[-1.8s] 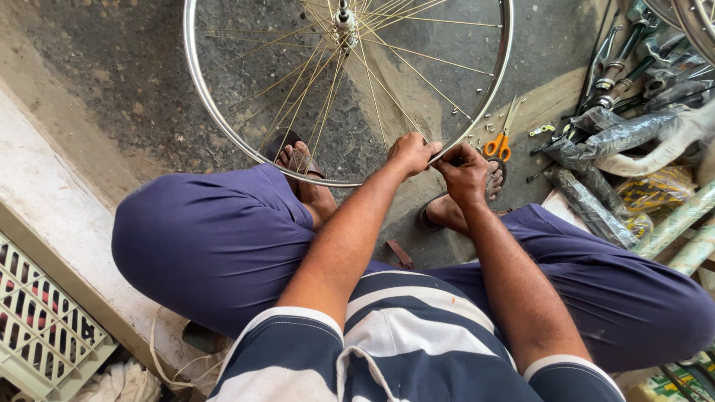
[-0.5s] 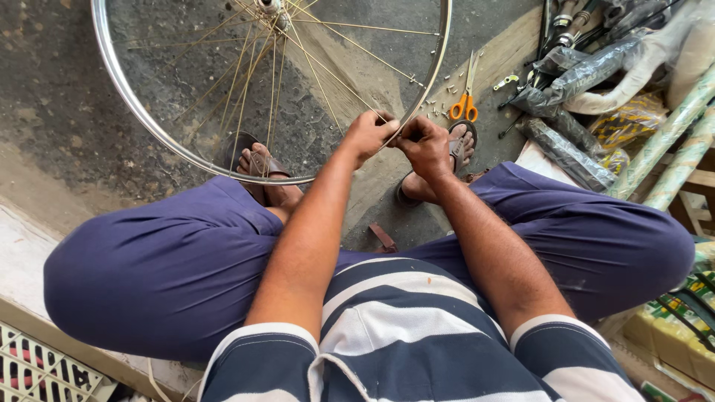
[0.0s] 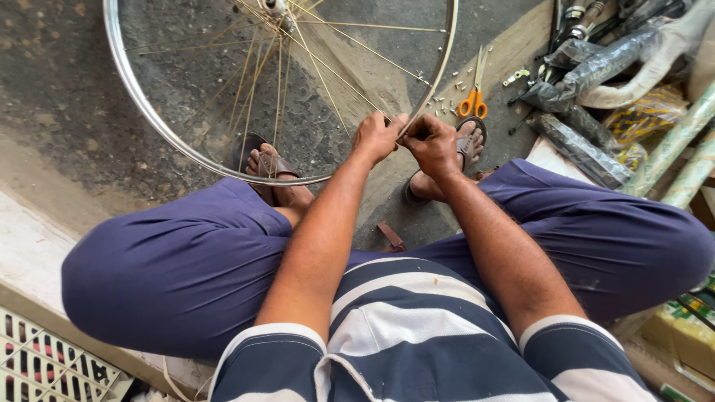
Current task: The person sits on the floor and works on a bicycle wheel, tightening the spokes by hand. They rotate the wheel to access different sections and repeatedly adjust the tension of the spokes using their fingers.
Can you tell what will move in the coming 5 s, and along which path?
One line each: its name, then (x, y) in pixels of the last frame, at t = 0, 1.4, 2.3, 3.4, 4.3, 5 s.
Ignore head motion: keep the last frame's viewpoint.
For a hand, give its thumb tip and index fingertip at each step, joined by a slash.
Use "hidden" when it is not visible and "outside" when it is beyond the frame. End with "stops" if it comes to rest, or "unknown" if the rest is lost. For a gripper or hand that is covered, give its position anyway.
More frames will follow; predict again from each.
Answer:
silver bicycle wheel with spokes: (281, 33) (297, 46) (290, 62) (287, 52) (286, 17) (289, 19)
left hand: (404, 119)/(395, 126) (372, 139)/(371, 136) (391, 123)/(382, 119) (382, 100)/(379, 100) (414, 140)/(408, 118) (407, 141)/(413, 125)

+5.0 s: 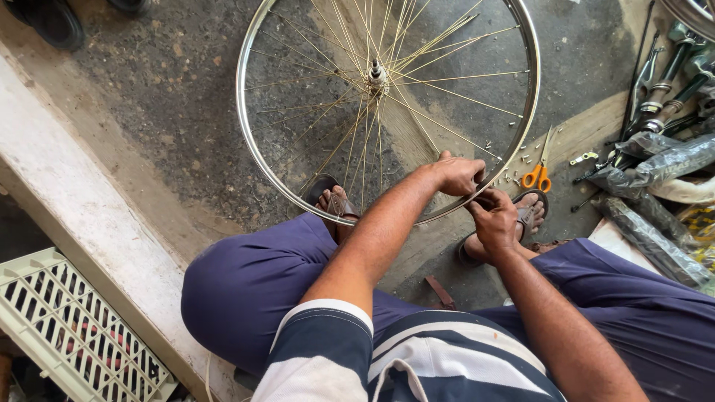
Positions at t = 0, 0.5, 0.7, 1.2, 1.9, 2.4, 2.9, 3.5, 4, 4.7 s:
silver bicycle wheel with spokes: (380, 80) (383, 77) (384, 77) (383, 80) (387, 86) (388, 87) (385, 88) (389, 86) (389, 87) (365, 101)
left hand: (472, 195)/(478, 181) (481, 197)/(481, 180) (478, 194)/(481, 177) (478, 198)/(479, 182) (472, 193)/(474, 181) (389, 158)/(378, 146) (387, 157)/(385, 159) (396, 175)/(387, 167) (447, 191)/(440, 188) (462, 180)/(451, 176)
right hand: (468, 202)/(475, 193) (471, 199)/(478, 190) (473, 198)/(478, 189) (471, 199)/(478, 191) (475, 200)/(477, 192) (466, 191)/(472, 188) (468, 193)/(473, 188) (467, 193)/(472, 189) (508, 173)/(513, 166) (482, 185)/(483, 186)

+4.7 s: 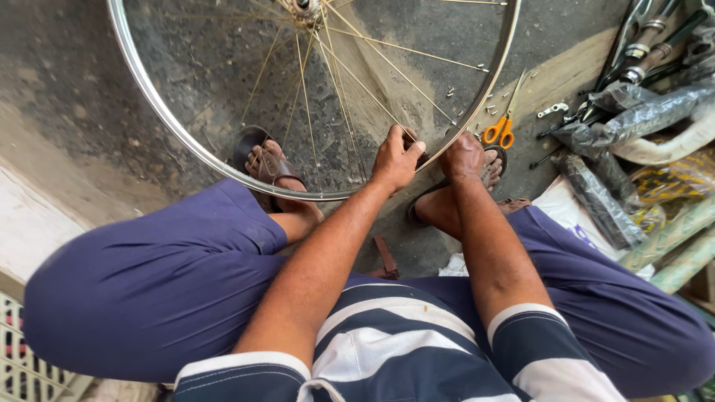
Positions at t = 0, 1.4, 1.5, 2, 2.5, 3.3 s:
silver bicycle wheel with spokes: (311, 33) (320, 47) (319, 46) (318, 40) (317, 33) (328, 16)
left hand: (422, 144)/(411, 137) (414, 140)/(408, 133) (415, 141)/(408, 132) (420, 149)/(413, 155) stops
right hand: (447, 143)/(449, 143) (419, 161)/(435, 161) (419, 160)/(433, 160) (418, 165)/(421, 159) (459, 145)/(465, 136) (443, 149)/(443, 146)

